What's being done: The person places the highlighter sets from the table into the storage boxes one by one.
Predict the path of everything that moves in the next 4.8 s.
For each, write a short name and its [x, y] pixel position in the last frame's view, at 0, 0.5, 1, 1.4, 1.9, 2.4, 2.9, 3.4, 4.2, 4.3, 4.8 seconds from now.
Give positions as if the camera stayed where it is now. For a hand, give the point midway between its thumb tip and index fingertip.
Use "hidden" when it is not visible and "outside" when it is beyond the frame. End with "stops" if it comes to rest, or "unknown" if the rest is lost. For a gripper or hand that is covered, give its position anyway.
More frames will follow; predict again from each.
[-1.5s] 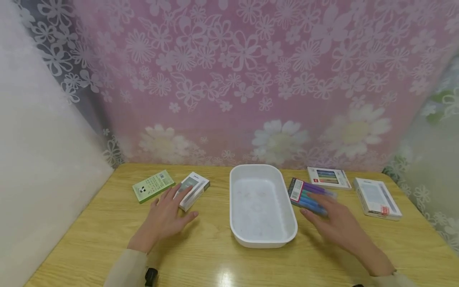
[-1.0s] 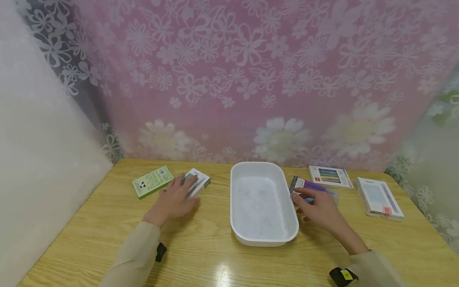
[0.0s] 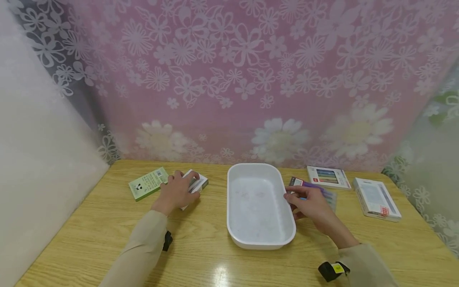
white and gray highlighter box: [191, 187] [191, 188] [195, 181] [203, 184] [222, 189] [237, 195] [248, 200] [255, 204] [255, 216] stops
left hand: [204, 184] [205, 185] [209, 182] [217, 187] [235, 194] [249, 202] [259, 208] [267, 211] [269, 221] [269, 221] [270, 224]

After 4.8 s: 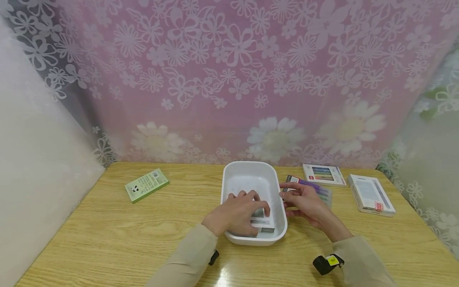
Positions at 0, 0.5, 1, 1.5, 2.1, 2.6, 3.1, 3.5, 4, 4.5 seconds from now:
left hand: [266, 223] [269, 216] [268, 198] [253, 189] [232, 184] [214, 182] [198, 181] [186, 180] [178, 182] [173, 181]

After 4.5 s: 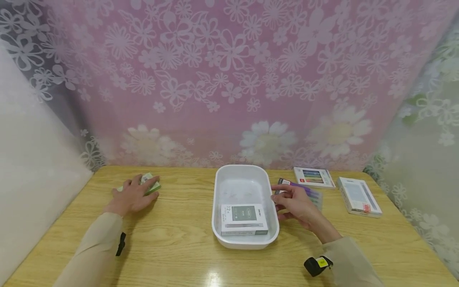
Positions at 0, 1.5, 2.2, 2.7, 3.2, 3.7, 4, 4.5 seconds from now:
green panda highlighter box: [142, 186] [178, 183] [197, 182] [212, 179] [227, 178] [237, 175] [242, 175] [243, 180]
left hand: [165, 185] [193, 184] [212, 185] [227, 183] [240, 183] [250, 184] [256, 184] [259, 189]

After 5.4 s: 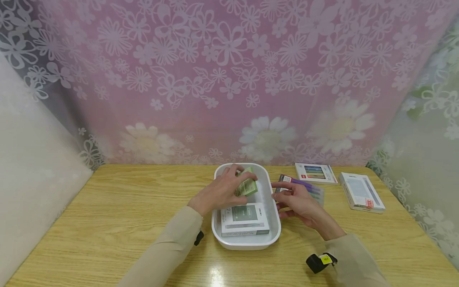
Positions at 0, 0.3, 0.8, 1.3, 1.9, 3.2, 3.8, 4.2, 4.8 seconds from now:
left hand: [257, 189] [256, 189] [260, 193] [259, 197] [252, 191] [221, 191] stops

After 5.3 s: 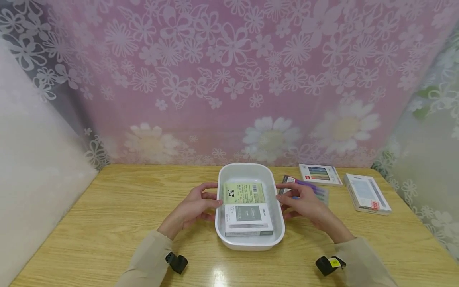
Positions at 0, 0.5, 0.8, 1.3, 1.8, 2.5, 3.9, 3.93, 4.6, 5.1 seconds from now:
clear pack of colored highlighters: [306, 189] [306, 189] [306, 189] [301, 194] [304, 198] [304, 200] [306, 192] [306, 192] [294, 191] [283, 191]
right hand: [280, 191] [289, 190] [296, 190] [300, 196] [304, 201] [306, 203] [309, 197] [309, 197] [299, 196] [288, 197]

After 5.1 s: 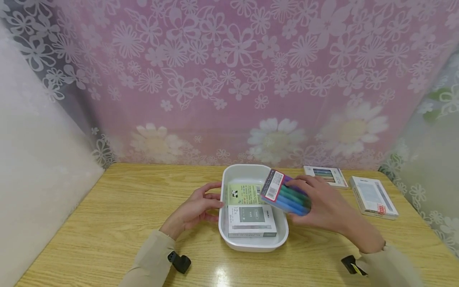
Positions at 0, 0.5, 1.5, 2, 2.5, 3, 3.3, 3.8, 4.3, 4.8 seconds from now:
clear pack of colored highlighters: [287, 194] [270, 196] [252, 205] [247, 213] stops
right hand: [292, 200] [276, 201] [256, 211] [253, 217] [253, 220] [253, 221] [254, 221] [256, 216] [269, 199] [284, 193]

